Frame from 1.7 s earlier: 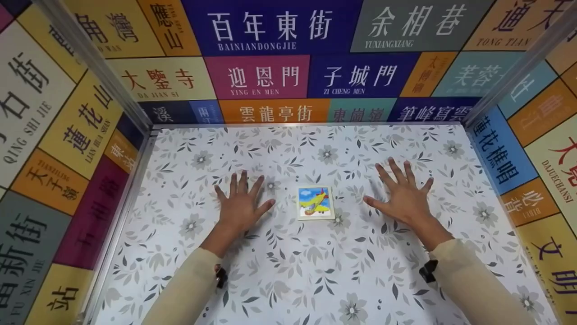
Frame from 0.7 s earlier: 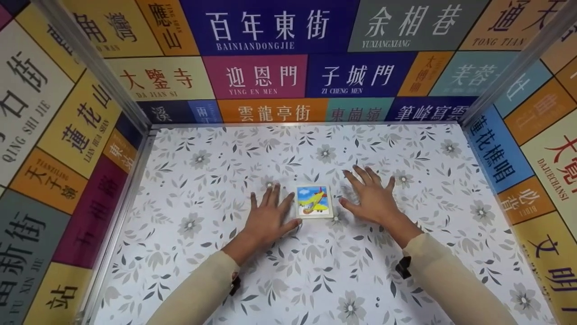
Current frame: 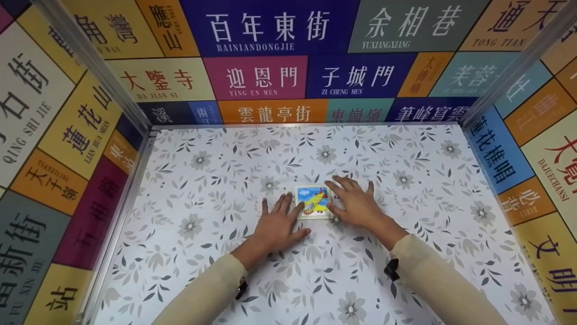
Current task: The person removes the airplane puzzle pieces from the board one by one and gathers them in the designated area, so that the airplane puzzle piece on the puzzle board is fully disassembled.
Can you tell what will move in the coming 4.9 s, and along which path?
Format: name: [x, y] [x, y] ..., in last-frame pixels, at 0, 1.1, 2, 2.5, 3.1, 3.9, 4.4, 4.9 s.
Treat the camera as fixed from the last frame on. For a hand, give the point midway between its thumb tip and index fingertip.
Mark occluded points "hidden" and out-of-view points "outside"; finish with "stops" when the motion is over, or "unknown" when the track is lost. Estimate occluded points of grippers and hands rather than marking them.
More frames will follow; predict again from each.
right hand: [332, 188] [317, 193] [313, 188] stops

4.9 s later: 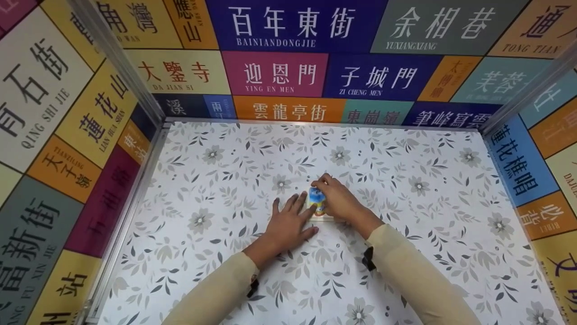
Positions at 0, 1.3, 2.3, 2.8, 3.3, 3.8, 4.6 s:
blue puzzle piece with cloud: [315, 193] [314, 193] [327, 194] [353, 200] [367, 199] [366, 198] hidden
right hand: [324, 191] [321, 188] [333, 192] [360, 199] [373, 198] [373, 199] [365, 196]

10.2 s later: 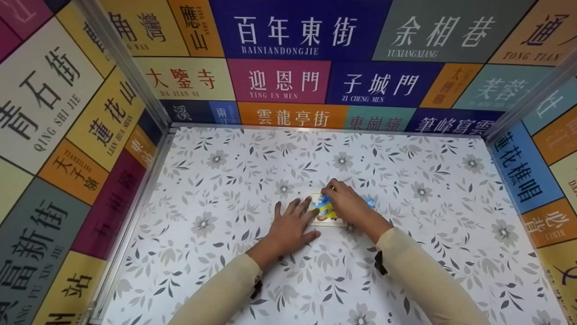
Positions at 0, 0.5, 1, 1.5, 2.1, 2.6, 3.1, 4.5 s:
blue sky puzzle piece: [325, 199] [325, 198] [326, 197] [347, 199] [378, 203] [387, 204] [385, 204] hidden
right hand: [330, 192] [330, 194] [330, 192] [350, 196] [381, 201] [392, 204] [391, 203] [370, 201]

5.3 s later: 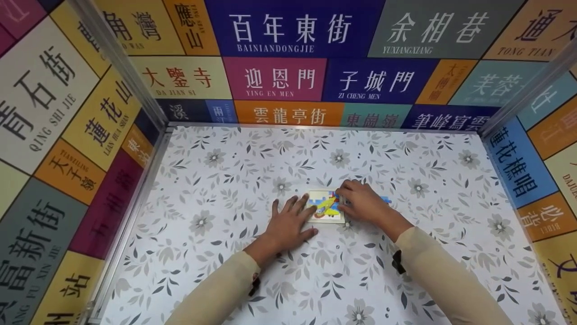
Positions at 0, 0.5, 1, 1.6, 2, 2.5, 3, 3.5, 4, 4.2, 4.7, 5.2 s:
puzzle piece with red and yellow airplane tail: [334, 195] [334, 195] [335, 195] [335, 197] [334, 197] [333, 197] [344, 197] [376, 199] [400, 203] [402, 204] [398, 205] hidden
right hand: [341, 196] [338, 195] [339, 195] [337, 196] [335, 196] [337, 195] [344, 195] [377, 196] [401, 202] stops

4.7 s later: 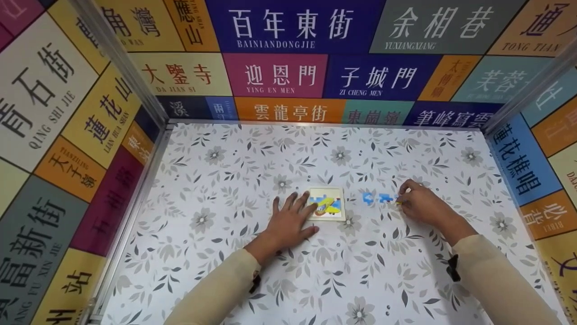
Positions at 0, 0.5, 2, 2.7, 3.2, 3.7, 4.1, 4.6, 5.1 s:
right hand: [403, 200] [405, 201] [340, 199] [325, 196] [324, 195] [323, 198] [322, 196] stops

